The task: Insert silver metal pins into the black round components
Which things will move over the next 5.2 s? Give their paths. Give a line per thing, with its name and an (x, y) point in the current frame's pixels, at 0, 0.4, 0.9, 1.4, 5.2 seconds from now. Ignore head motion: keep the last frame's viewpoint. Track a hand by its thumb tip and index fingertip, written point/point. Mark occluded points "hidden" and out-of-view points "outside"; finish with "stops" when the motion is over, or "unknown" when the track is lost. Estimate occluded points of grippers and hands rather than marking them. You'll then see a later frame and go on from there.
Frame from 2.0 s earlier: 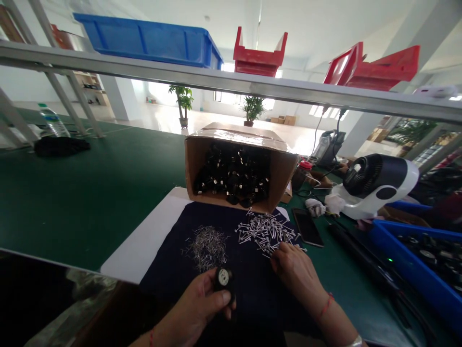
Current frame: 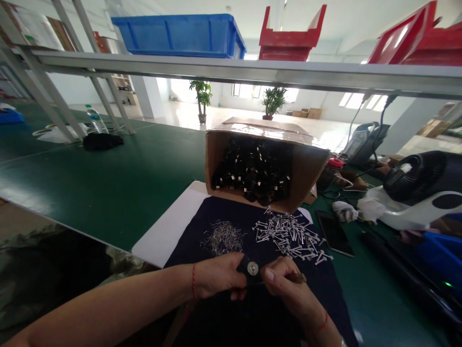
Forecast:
thin metal hand tool: (278, 280) (279, 282) (278, 277) (277, 274) (259, 261)
left hand: (254, 289)/(253, 286) (249, 289)/(252, 288) (250, 290)/(257, 288) (252, 292)/(263, 288) unknown
right hand: (264, 269)/(285, 298) (264, 271)/(284, 302) (277, 255)/(276, 285) (277, 246)/(274, 278) (236, 282)/(235, 273)

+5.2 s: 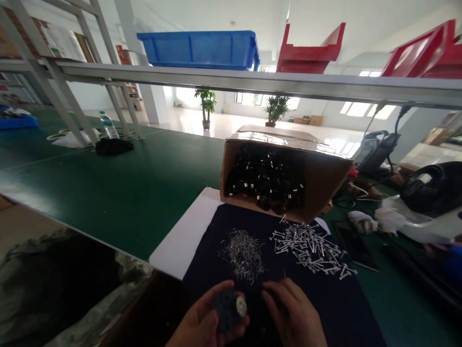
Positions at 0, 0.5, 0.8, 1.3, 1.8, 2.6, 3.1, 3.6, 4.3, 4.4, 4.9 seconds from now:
black round component with silver cap: hidden (238, 273) (239, 273) (242, 275) (251, 304) (254, 314) (253, 310) (256, 318) (261, 320) (261, 320) (261, 311)
thin metal hand tool: (284, 276) (281, 268) (279, 270) (275, 273) (270, 278) (274, 284) (276, 287) (275, 290) (282, 292) (282, 292) (295, 306)
right hand: (262, 298)/(258, 288) (263, 282)/(257, 283) (259, 284)/(255, 286) (262, 287)/(255, 293) (268, 317)/(262, 326) (270, 321)/(262, 333) (271, 324)/(261, 330) (272, 328)/(263, 338) (278, 328)/(270, 342) (279, 329)/(270, 341) outside/(271, 338)

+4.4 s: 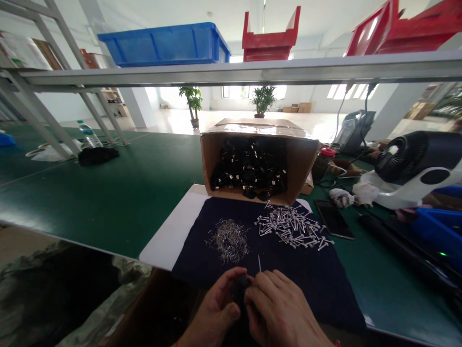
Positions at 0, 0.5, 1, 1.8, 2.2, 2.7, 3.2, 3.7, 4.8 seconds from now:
black round component with silver cap: (241, 292) (242, 285) (256, 283) (247, 263) (250, 260) (251, 261) (256, 258) (262, 261) (251, 261)
thin metal hand tool: (260, 266) (269, 275) (280, 290) (284, 260) (285, 247) (281, 249) (275, 252) (286, 261) (301, 271)
left hand: (237, 308)/(244, 272) (230, 294)/(236, 266) (259, 299)/(261, 285) (260, 274)/(256, 267) (257, 269)/(256, 259) (255, 271)/(257, 261) (260, 275)/(262, 266) (262, 280)/(264, 270) (248, 274)/(248, 266)
right hand: (256, 296)/(249, 308) (249, 310)/(249, 304) (266, 308)/(254, 305) (292, 238)/(292, 247) (277, 271)/(271, 275) (275, 272)/(270, 276) (268, 274)/(262, 277) (286, 231)/(291, 260) (302, 245)/(309, 273)

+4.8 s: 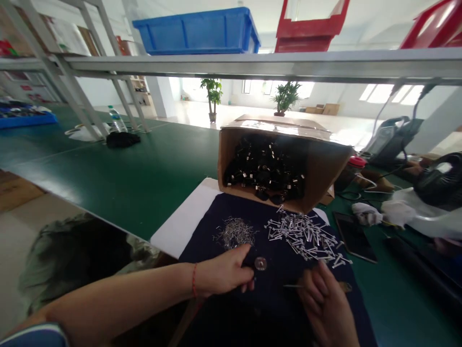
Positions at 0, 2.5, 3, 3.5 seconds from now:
black round component with silver cap: hidden hidden (221, 315) (214, 305)
left hand: (253, 277)/(254, 269) (222, 319)/(226, 309) (207, 334)/(226, 303) (196, 310)/(222, 288)

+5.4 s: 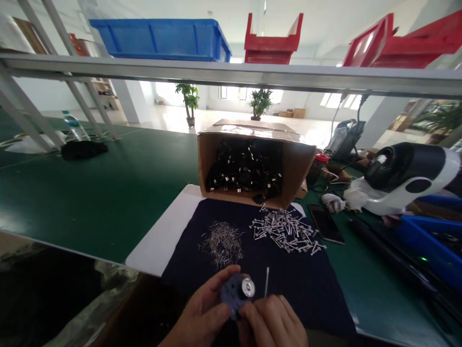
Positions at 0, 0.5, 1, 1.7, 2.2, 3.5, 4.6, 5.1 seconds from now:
black round component with silver cap: (238, 292) (245, 282) (238, 281) (237, 268) (238, 267) (256, 268) (222, 316) hidden
thin metal hand tool: hidden (283, 286) hidden hidden hidden (279, 272) (295, 279) (291, 277)
left hand: (229, 305)/(236, 270) (258, 301)/(254, 288) (248, 294)/(244, 274) (248, 278)/(244, 261) (246, 279)/(243, 264) (256, 287)/(259, 279) (229, 337)/(228, 318) (171, 292)/(166, 303)

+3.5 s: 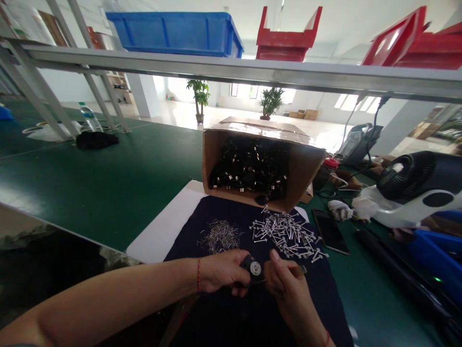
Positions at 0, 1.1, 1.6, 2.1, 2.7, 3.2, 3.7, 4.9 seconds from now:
black round component with silver cap: (252, 270) (214, 313) hidden hidden hidden hidden hidden hidden
black round component with silver cap: (261, 200) (261, 200) (261, 200) (261, 200) (265, 199) (235, 280) (202, 308) (218, 290)
thin metal hand tool: (276, 277) (292, 285) (288, 283) (289, 285) (288, 286) (257, 267) (242, 260) (248, 270)
left hand: (250, 289)/(254, 282) (219, 335)/(220, 316) (168, 283)/(163, 294) unknown
right hand: (272, 251)/(284, 288) (300, 263)/(301, 300) (295, 262)/(298, 296) (296, 265)/(297, 301) (293, 265)/(292, 300) (239, 298)/(239, 279) (225, 282)/(221, 272) (227, 294)/(222, 306)

